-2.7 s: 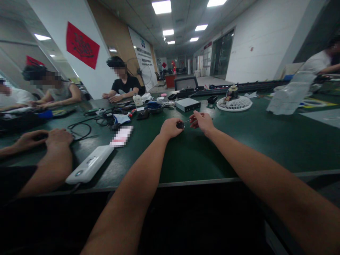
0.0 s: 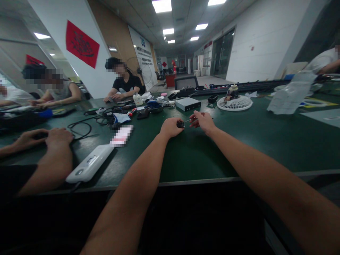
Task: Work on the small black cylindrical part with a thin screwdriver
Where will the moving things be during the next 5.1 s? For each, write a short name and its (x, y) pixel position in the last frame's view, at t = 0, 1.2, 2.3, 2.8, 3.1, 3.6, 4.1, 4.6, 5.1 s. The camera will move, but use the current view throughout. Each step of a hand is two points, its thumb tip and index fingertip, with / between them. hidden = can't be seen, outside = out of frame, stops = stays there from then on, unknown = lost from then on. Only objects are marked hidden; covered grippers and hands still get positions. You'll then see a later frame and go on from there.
left hand: (183, 129)/(183, 123) (179, 127)/(183, 121) (177, 126)/(180, 117) (177, 126)/(181, 118) (183, 120)/(180, 119) (176, 127)/(175, 128) (176, 128)/(176, 121) (179, 126)/(177, 122) (183, 124)/(183, 117)
right hand: (194, 111)/(191, 118) (192, 110)/(190, 115) (193, 128)/(194, 118) (192, 127)/(193, 118) (192, 128)/(193, 119) (193, 128)/(193, 119) (192, 128)/(193, 119) (193, 125)/(193, 118) (189, 125)/(194, 118)

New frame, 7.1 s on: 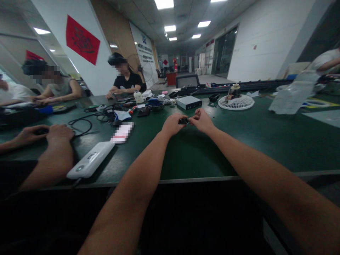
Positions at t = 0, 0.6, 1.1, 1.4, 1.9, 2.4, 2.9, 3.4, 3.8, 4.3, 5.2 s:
left hand: (185, 126)/(187, 118) (186, 125)/(189, 117) (187, 125)/(190, 117) (187, 126)/(191, 118) (188, 127)/(190, 119) (188, 128)/(191, 121) (188, 125)/(190, 118) (182, 122)/(182, 117) stops

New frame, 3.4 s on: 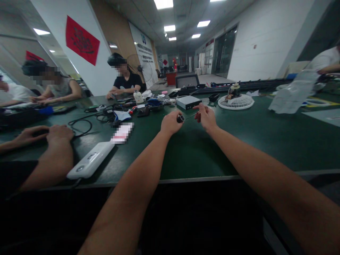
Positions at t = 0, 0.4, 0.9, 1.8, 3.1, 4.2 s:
right hand: (199, 102)/(193, 109) (192, 107)/(190, 115) (192, 108)/(190, 115) (193, 107)/(192, 115) (193, 109)/(189, 115) (191, 110)/(189, 116)

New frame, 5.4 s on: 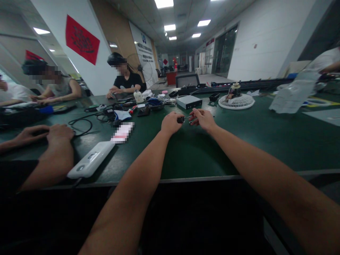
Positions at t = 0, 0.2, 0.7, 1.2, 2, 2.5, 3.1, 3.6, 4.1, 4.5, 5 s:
thin red-handled screwdriver: (193, 116) (200, 115) (194, 119) (197, 116) (197, 111) (197, 118) (197, 118) (198, 113) (194, 111) (198, 114) (196, 113)
left hand: (181, 122)/(184, 116) (180, 122)/(184, 116) (179, 123)/(183, 116) (181, 123)/(183, 117) (188, 127)/(188, 121) (187, 125)/(187, 120) (186, 123)/(188, 119) (187, 124)/(187, 119) (187, 125)/(187, 121) (188, 124)/(190, 121) (181, 120)/(180, 118)
right hand: (193, 107)/(191, 115) (202, 101)/(196, 107) (193, 127)/(191, 121) (192, 124)/(195, 116) (190, 122)/(195, 114) (188, 121)/(196, 116) (188, 122)/(196, 115) (191, 122)/(196, 115) (188, 123)/(193, 116) (189, 122)/(195, 115) (194, 105)/(192, 111)

